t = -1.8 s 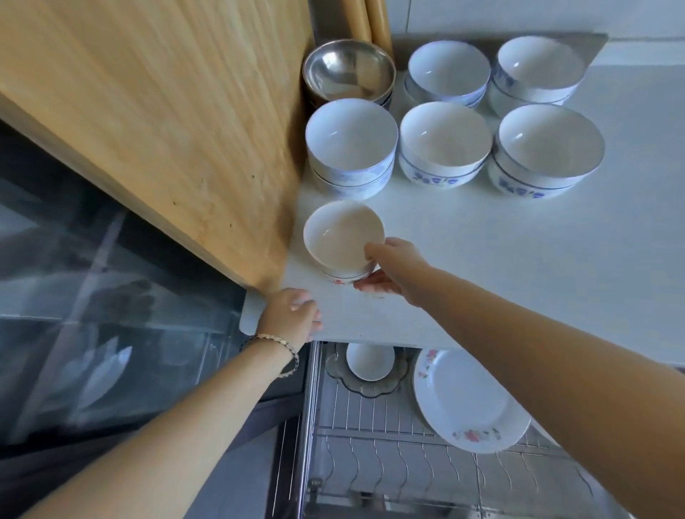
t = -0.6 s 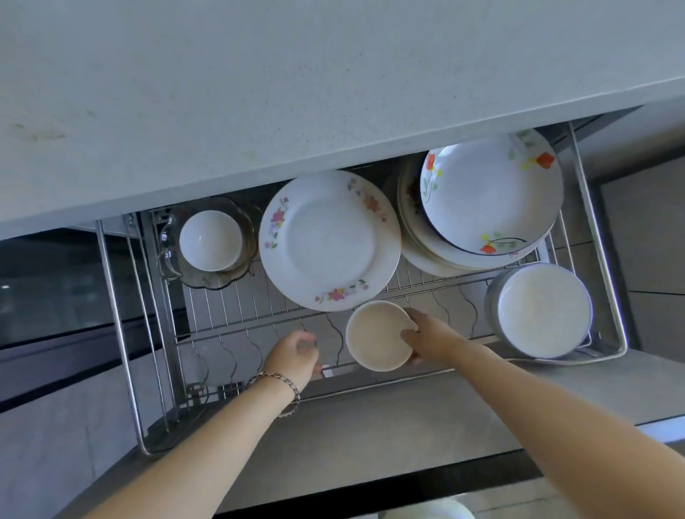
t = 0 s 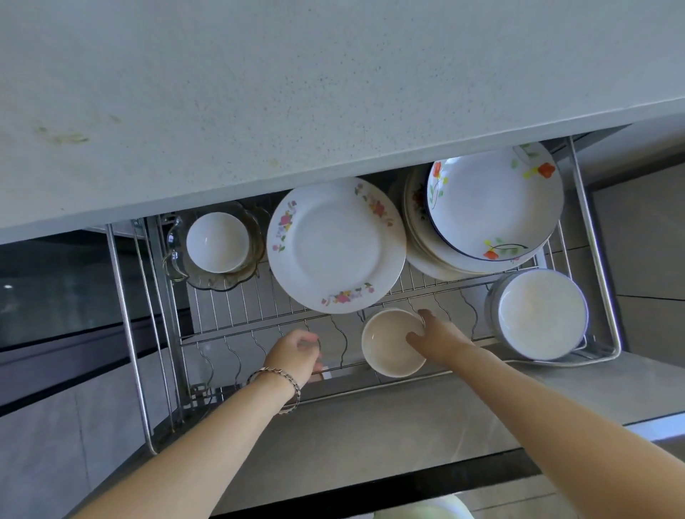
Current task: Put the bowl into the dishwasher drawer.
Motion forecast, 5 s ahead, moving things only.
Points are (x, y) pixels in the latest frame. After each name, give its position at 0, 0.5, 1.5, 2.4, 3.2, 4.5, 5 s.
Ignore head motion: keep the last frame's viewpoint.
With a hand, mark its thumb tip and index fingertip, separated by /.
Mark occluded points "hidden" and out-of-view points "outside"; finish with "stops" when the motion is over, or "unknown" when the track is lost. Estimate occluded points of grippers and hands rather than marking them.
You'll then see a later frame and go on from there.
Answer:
small cream bowl stack: (394, 342) (392, 330) (392, 330) (395, 342) (365, 352) (376, 348) (378, 343)
white blue-flowered bowl stack: outside outside (173, 15) (492, 350) (456, 338) (448, 327) (456, 318)
left hand: (309, 344)/(319, 335) (177, 128)/(205, 126) outside/(65, 0) (375, 340)/(357, 340) (339, 349)/(334, 337) (351, 337)/(345, 307) (283, 216)/(297, 214)
right hand: (409, 334)/(417, 309) (265, 100)/(262, 107) (253, 70)/(239, 54) (523, 302)/(489, 280) (464, 288)/(435, 280) (472, 293)/(469, 285) (397, 198)/(381, 192)

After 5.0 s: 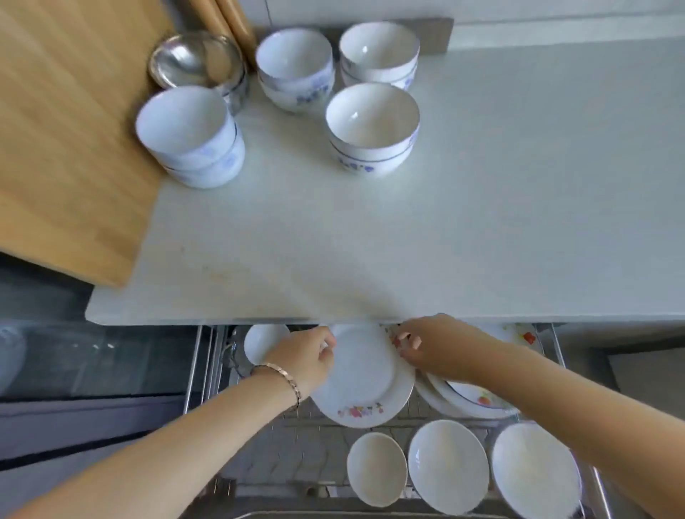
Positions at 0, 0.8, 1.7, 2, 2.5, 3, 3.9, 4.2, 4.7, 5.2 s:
blue-rimmed flowered bowl stack: (372, 127) (374, 132) (559, 482) (544, 473) (544, 471) (544, 471) hidden hidden hidden (536, 464)
pale blue bowl stack: (189, 135) (189, 135) (189, 135) (189, 135) (189, 135) (189, 135) (189, 135) (189, 135) (209, 163) (255, 361)
left hand: (327, 341)/(335, 339) (262, 225)/(275, 222) (506, 465)/(507, 454) (503, 470)/(493, 453) (504, 467)/(496, 445) (508, 459)/(499, 430) (194, 227)/(203, 220) (165, 226)/(179, 219) (163, 202)/(170, 206) (237, 372)/(260, 330)
right hand: (398, 346)/(391, 337) (377, 164)/(384, 157) (626, 518)/(596, 466) (607, 501)/(590, 470) (601, 476)/(595, 461) (590, 472)/(579, 458) (293, 199)/(306, 213) (195, 135)/(227, 158) (247, 194)/(244, 194) (336, 382)/(320, 344)

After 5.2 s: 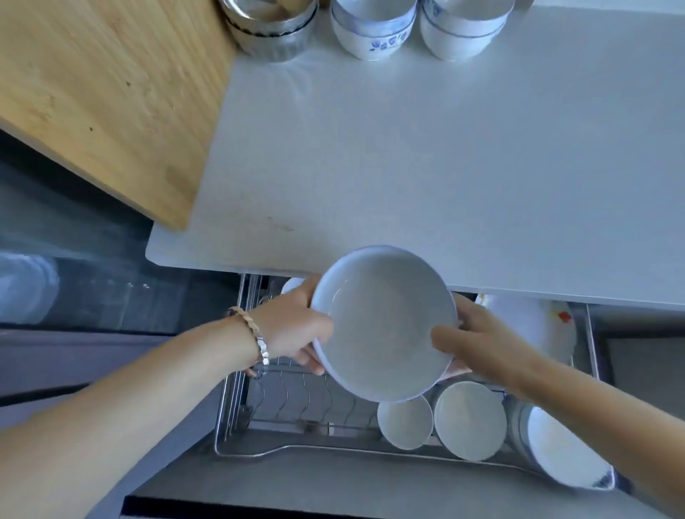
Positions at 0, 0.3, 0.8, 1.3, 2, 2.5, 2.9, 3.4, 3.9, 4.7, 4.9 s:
pale blue bowl stack: (383, 323) (351, 403) (336, 413) (344, 414) stops
blue-banded bowl stack: (372, 27) (372, 27) (372, 27) (372, 27) (372, 27) (372, 27) (372, 27) (372, 27) (376, 44) (514, 403) (504, 434)
left hand: (327, 330)/(346, 291) (312, 408)/(327, 370) (306, 412)/(317, 380) (318, 413)/(319, 375) (318, 391)/(322, 372) (320, 382)/(316, 359) (317, 205)/(333, 205) (283, 94)/(297, 95) (296, 106)/(307, 102) (465, 386)/(483, 375) (470, 418)/(468, 406)
right hand: (436, 348)/(406, 310) (388, 405)/(375, 373) (369, 413)/(365, 386) (374, 400)/(376, 409) (378, 398)/(376, 401) (374, 383)/(378, 383) (387, 237)/(377, 243) (379, 19)/(382, 46) (377, 68)/(380, 67) (562, 406)/(537, 392) (548, 438)/(537, 438)

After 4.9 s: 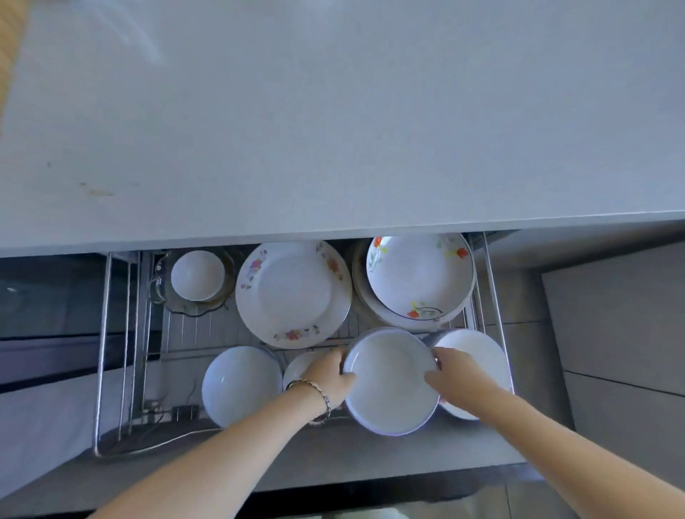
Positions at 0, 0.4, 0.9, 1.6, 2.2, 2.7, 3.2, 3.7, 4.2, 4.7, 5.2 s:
white blue-trimmed bowl stack: outside outside outside outside outside outside outside outside (295, 28) (416, 303) (387, 390)
left hand: (352, 371)/(357, 359) (348, 380)/(354, 360) (349, 364)/(351, 335) (349, 364)/(355, 339) (345, 360)/(358, 346) (316, 306)/(324, 298) (183, 24)/(204, 30) (174, 23)/(197, 22) outside/(207, 12) (354, 310)/(371, 279) (344, 392)/(346, 379)
right hand: (433, 377)/(424, 379) (419, 366)/(413, 351) (422, 358)/(410, 341) (404, 350)/(397, 337) (407, 346)/(399, 339) (402, 323)/(397, 334) outside outside (329, 56)/(319, 49) (470, 327)/(452, 291) (426, 406)/(416, 371)

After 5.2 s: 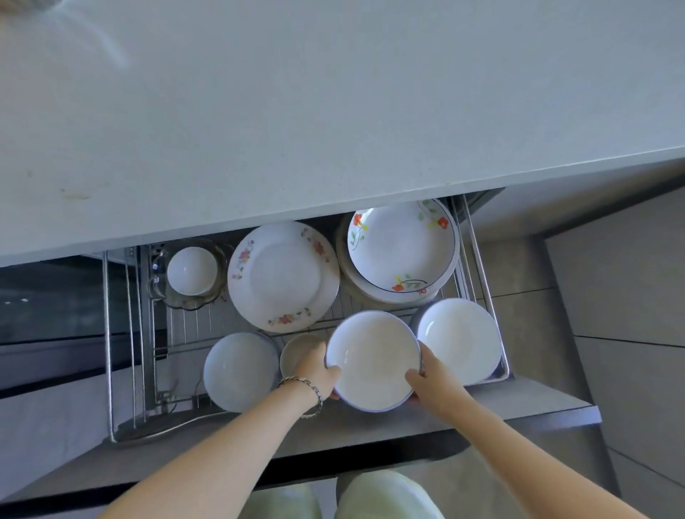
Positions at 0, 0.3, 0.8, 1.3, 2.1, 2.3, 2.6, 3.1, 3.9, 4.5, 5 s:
stainless steel bowl stack: outside outside outside outside outside outside (86, 34) (143, 263) (154, 331) (157, 319) (159, 311)
left hand: (332, 366)/(335, 354) (335, 363)/(336, 352) (337, 348)/(330, 328) (176, 222)/(194, 220) (19, 87)/(35, 83) (19, 88)/(31, 81) outside/(15, 68) (69, 318)/(72, 282) (101, 355)/(106, 330) (117, 357)/(120, 335) (122, 353)/(127, 332)
right hand: (412, 372)/(402, 341) (411, 365)/(410, 340) (410, 350)/(419, 327) (261, 214)/(270, 215) outside outside (101, 53)/(92, 60) (147, 277)/(137, 260) (240, 341)/(233, 333) (240, 341)/(235, 332) (228, 341)/(220, 338)

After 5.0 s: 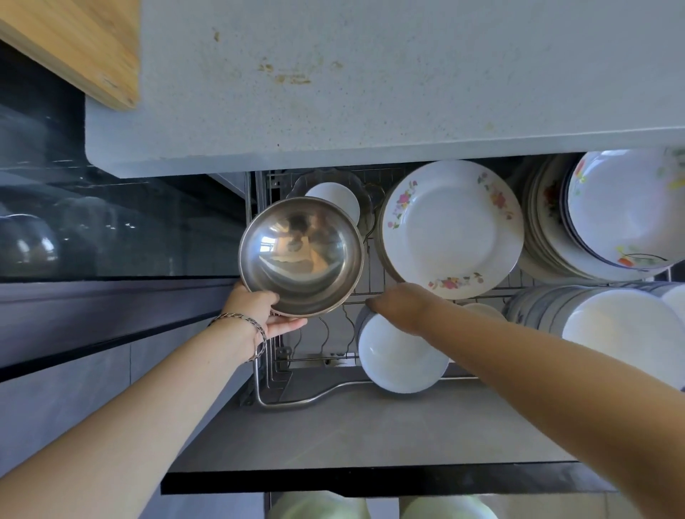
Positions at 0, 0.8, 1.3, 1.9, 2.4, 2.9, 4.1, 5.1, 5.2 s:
small cream bowl stack: (484, 311) (484, 311) (484, 311) (484, 311) (484, 311) (484, 311) (484, 311) (475, 346) (475, 346)
pale blue bowl stack: (402, 351) (481, 342) (364, 350) (377, 350) (366, 344) (369, 347) (396, 344) stops
stainless steel bowl stack: (301, 257) (363, 338) (336, 302) (326, 316) (324, 305) (335, 300) (383, 288) (405, 293) (405, 293)
left hand: (279, 304)/(275, 279) (327, 345)/(332, 322) (314, 341)/(313, 321) (316, 329)/(321, 304) (312, 320)/(320, 305) (321, 322)/(325, 306) (364, 321)/(368, 314) (355, 323)/(355, 322) (355, 323)/(354, 324)
right hand: (390, 303)/(371, 297) (519, 309)/(484, 274) (417, 335)/(395, 298) (420, 328)/(402, 300) (402, 322)/(396, 292) (408, 339)/(395, 301) (438, 319)/(432, 292) (494, 314)/(481, 307) (494, 314)/(480, 308)

